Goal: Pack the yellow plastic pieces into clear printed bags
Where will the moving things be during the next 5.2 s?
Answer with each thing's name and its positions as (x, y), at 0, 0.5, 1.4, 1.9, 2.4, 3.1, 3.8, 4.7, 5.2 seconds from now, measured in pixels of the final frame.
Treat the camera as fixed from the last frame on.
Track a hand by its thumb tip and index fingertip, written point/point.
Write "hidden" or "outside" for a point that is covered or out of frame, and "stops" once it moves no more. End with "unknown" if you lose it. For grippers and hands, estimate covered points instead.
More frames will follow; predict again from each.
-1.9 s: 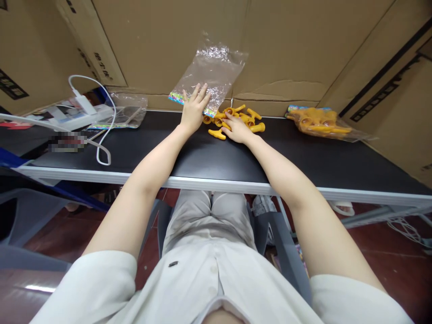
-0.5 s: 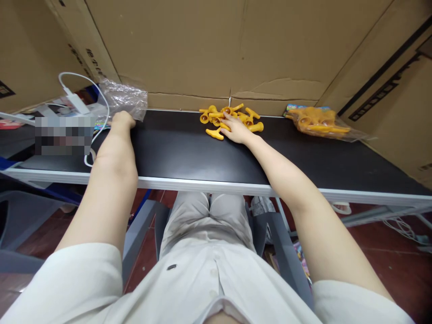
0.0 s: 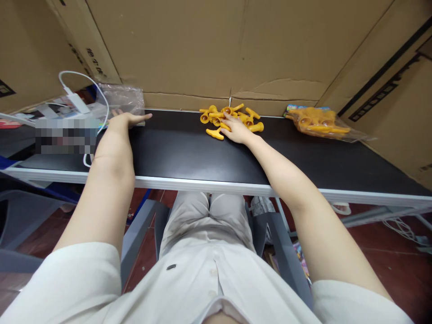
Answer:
clear bag with printed header: (317, 118) (317, 118) (317, 118) (317, 118) (317, 118) (321, 119) (306, 110) (214, 105) (235, 101)
right hand: (221, 130)/(216, 121) (221, 130)/(217, 120) (221, 130)/(217, 120) (221, 130)/(216, 120) (225, 116)/(224, 109) (281, 107)/(283, 113) (306, 110)/(306, 105) (229, 108)/(222, 95) (240, 110)/(242, 98)

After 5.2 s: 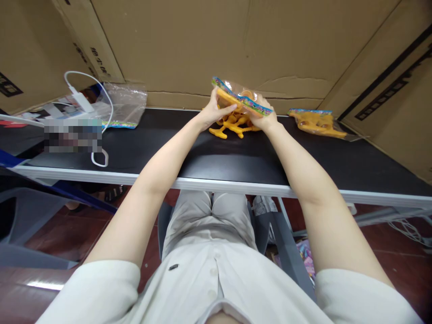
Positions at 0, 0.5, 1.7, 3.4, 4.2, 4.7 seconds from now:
clear bag with printed header: (240, 100) (232, 103) (220, 103) hidden (222, 91) (237, 92)

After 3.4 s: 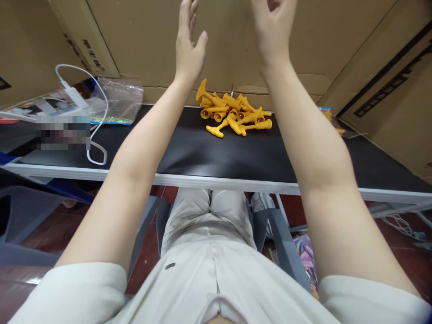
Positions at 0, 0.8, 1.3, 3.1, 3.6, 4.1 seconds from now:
clear bag with printed header: hidden (220, 85) (235, 87) (230, 71) (221, 81) (223, 100)
left hand: (197, 38)/outside (212, 79)/(208, 89) (216, 84)/(212, 96) (205, 79)/(198, 99) (204, 69)/(194, 88) unknown
right hand: outside (240, 81)/(232, 89) (251, 80)/(240, 96) (246, 83)/(248, 103) (240, 84)/(241, 96) (245, 85)/(243, 100)

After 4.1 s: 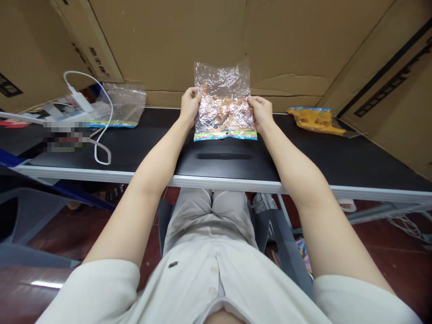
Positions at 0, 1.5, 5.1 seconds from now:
clear bag with printed header: (223, 102) (260, 94) hidden
right hand: (245, 87)/(243, 102) (291, 94)/(286, 96) (244, 100)/(243, 95)

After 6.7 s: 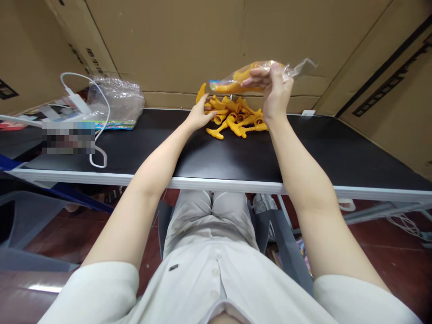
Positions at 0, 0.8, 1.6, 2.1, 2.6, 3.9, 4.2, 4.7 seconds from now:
clear bag with printed header: (255, 78) (218, 96) (223, 98) (226, 94) (229, 85) (237, 83) (239, 82) (223, 47)
left hand: (218, 112)/(216, 95) (220, 105)/(223, 91) (203, 106)/(204, 97) (209, 90)/(209, 93) (216, 89)/(214, 72) (223, 98)/(224, 72) (220, 104)/(225, 75) (216, 96)/(207, 58)
right hand: (271, 52)/(251, 74) (233, 91)/(236, 87) (233, 93)/(235, 98) (242, 80)/(243, 83) (244, 77)/(244, 73) (252, 72)/(246, 59) (256, 78)/(251, 58) (227, 110)/(235, 88)

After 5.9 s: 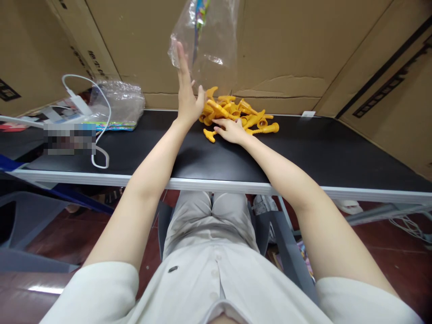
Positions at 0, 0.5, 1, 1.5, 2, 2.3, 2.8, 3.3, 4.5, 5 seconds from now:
clear bag with printed header: (208, 38) (219, 38) (210, 49) (226, 85) (228, 99) (219, 95) (226, 101) (219, 91) (215, 95) (222, 101)
left hand: (208, 87)/(196, 49) (216, 96)/(202, 45) (219, 98)/(208, 49) (208, 76)/(214, 78) (211, 107)/(206, 88) (204, 89)/(202, 94) (208, 84)/(200, 98) unknown
right hand: (214, 127)/(209, 123) (224, 116)/(223, 124) (213, 127)/(213, 130) (233, 92)/(230, 107) (246, 95)/(249, 96) (234, 103)/(240, 104) unknown

